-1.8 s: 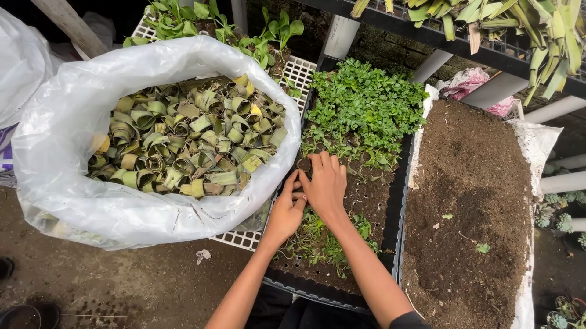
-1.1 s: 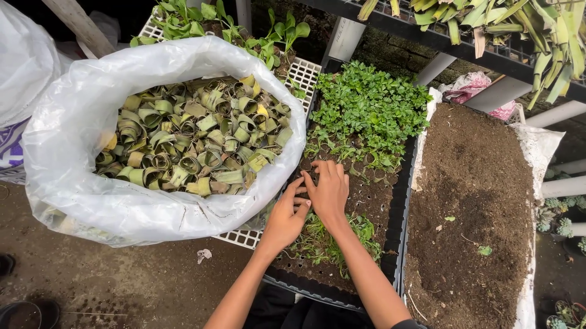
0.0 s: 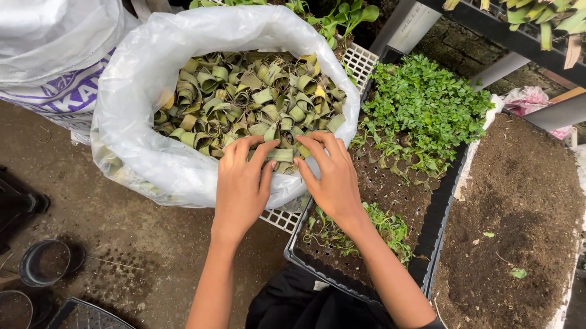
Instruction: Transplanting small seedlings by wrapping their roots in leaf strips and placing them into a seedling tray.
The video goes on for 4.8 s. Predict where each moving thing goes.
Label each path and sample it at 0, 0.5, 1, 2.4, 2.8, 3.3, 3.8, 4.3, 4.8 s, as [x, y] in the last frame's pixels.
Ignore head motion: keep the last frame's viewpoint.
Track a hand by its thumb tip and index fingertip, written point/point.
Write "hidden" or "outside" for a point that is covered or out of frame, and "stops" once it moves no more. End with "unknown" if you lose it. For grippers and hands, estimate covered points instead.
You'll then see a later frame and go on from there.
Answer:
rolled leaf ring pot: hidden [300, 146] [341, 179] [447, 272] [461, 245] [464, 237] stops
left hand: [270, 163]/[277, 145] [277, 159]/[284, 148] [336, 185]/[342, 179] [431, 277]/[450, 281] [463, 252]/[457, 249] [456, 240]/[458, 240] [471, 250]/[493, 237] [384, 232]/[393, 223] [352, 231]/[363, 223]
right hand: [299, 157]/[296, 140] [309, 155]/[306, 150] [350, 186]/[343, 184] [461, 284]/[461, 271] [473, 252]/[471, 248] [477, 248]/[481, 235] [477, 259]/[486, 246] [449, 249]/[450, 235] [392, 224]/[389, 223]

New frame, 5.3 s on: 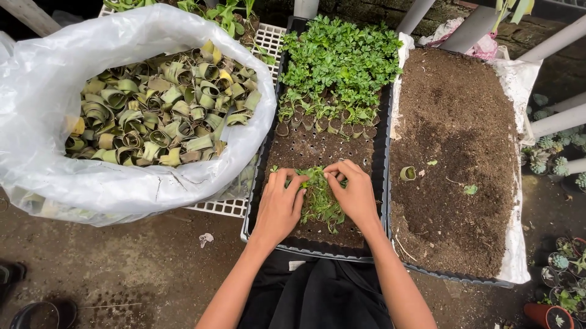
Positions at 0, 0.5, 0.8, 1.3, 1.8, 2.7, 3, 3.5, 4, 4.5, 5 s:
small green seedling: [316, 178] [325, 164] [346, 165] [428, 155] stops
left hand: [300, 190]/[307, 183] [325, 175]/[329, 165] [352, 171]/[353, 169] [427, 164]/[422, 164] [421, 165]/[417, 165] [421, 163]/[419, 166] stops
right hand: [327, 175]/[324, 175] [338, 180]/[332, 179] [357, 186]/[351, 185] [443, 203]/[438, 198] [436, 203]/[437, 195] [419, 184]/[417, 161] [417, 185]/[416, 174] [432, 176]/[429, 165] [435, 173]/[431, 159] [413, 198]/[420, 184] [413, 206]/[408, 198]

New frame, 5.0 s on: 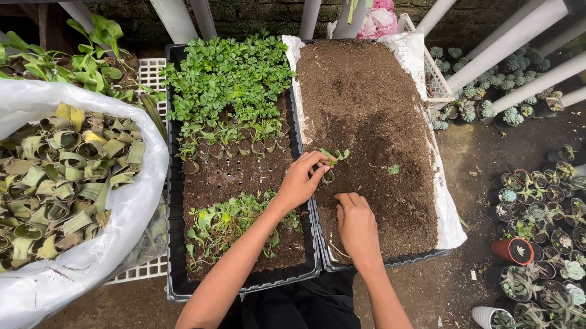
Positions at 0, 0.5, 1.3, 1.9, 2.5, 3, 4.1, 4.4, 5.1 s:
right hand: [341, 205]/[336, 198] [338, 177]/[334, 168] [331, 193]/[329, 178] [327, 192]/[328, 179] [336, 197]/[340, 185] [328, 203]/[336, 185] [335, 179]/[331, 168] [333, 188]/[335, 170] [321, 195]/[326, 173]

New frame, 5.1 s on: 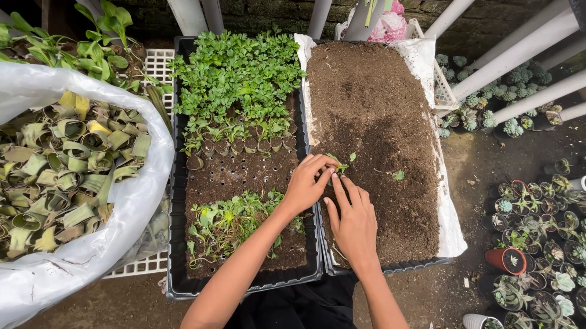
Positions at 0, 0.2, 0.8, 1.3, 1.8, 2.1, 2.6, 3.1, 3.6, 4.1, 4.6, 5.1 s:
right hand: [327, 198]/[333, 176] [326, 201]/[332, 177] [329, 200]/[336, 177] [328, 198]/[335, 177] [350, 185]/[347, 177] [361, 143]/[373, 121] [368, 161]/[364, 152] [344, 182]/[342, 167] [335, 194]/[340, 171] [329, 197]/[334, 174] [326, 196]/[331, 176] [326, 198]/[336, 175]

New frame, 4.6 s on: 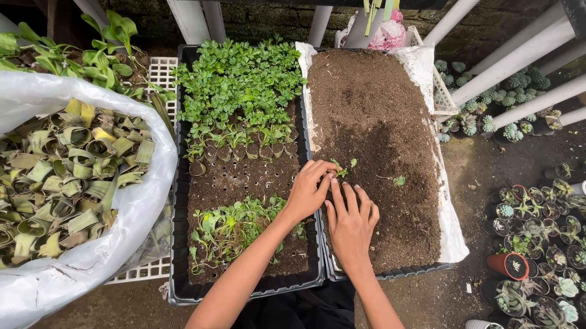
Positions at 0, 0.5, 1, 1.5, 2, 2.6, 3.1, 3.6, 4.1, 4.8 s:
rolled leaf ring pot: [333, 184] [333, 184] [333, 184] [333, 184] [333, 184] [334, 183] [278, 171] [220, 170] [209, 166] [213, 168]
small green seedling: [342, 170] [342, 171] [341, 171] [341, 172] [341, 172] [339, 172] [277, 160] [221, 158] [211, 153] [213, 153]
left hand: [330, 173]/[336, 173] [331, 173]/[338, 172] [330, 174]/[337, 173] [328, 173]/[337, 174] [328, 173]/[337, 173] [314, 180]/[326, 177] [255, 186]/[267, 180] [200, 180]/[209, 164] [192, 175]/[200, 156] [203, 181]/[205, 160]
right hand: [327, 202]/[332, 182] [327, 204]/[338, 181] [325, 203]/[334, 183] [325, 205]/[332, 183] [328, 203]/[336, 180] [328, 190]/[339, 184] [273, 180]/[281, 171] [223, 175]/[227, 167] [213, 174]/[218, 163] [219, 176]/[218, 164]

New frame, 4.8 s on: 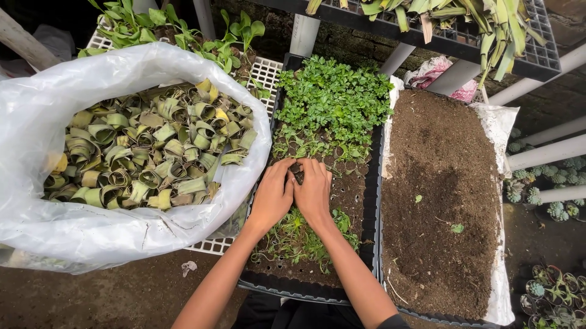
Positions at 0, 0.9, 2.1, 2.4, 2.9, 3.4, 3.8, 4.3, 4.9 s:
left hand: [290, 179]/[294, 160] [291, 173]/[296, 157] [279, 222]/[291, 213] [274, 229]/[288, 219] [235, 240]/[250, 225] [175, 200]/[162, 178] [160, 187]/[156, 164] [149, 180]/[148, 167] [160, 179]/[154, 160]
right hand: [293, 177]/[297, 166] [294, 177]/[299, 168] [307, 188]/[306, 177] [302, 199]/[297, 188] [263, 201]/[259, 188] [211, 177]/[205, 153] [208, 179]/[198, 155] [206, 171]/[194, 156] [206, 173]/[193, 149]

